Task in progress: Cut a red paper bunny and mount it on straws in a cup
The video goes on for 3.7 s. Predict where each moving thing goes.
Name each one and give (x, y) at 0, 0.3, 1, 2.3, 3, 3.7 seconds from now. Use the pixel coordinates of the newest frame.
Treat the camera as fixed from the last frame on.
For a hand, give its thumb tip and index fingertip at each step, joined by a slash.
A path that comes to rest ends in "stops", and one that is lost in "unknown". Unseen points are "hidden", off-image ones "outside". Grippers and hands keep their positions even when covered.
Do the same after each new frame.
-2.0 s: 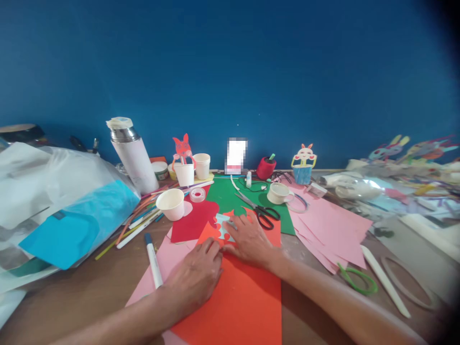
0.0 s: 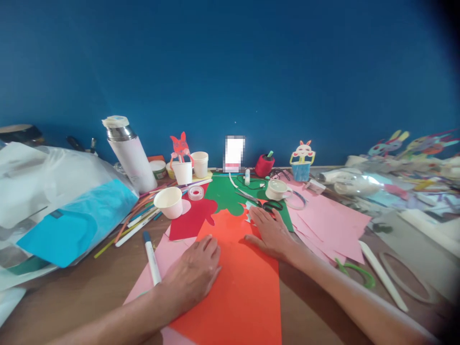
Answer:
light blue paper bunny template: (252, 213) (256, 221) (248, 227) (228, 253) (228, 252) hidden
right hand: (246, 237)/(248, 211) (249, 245)/(251, 222) (246, 252)/(243, 227) (245, 303)/(227, 268) (242, 293)/(226, 254) unknown

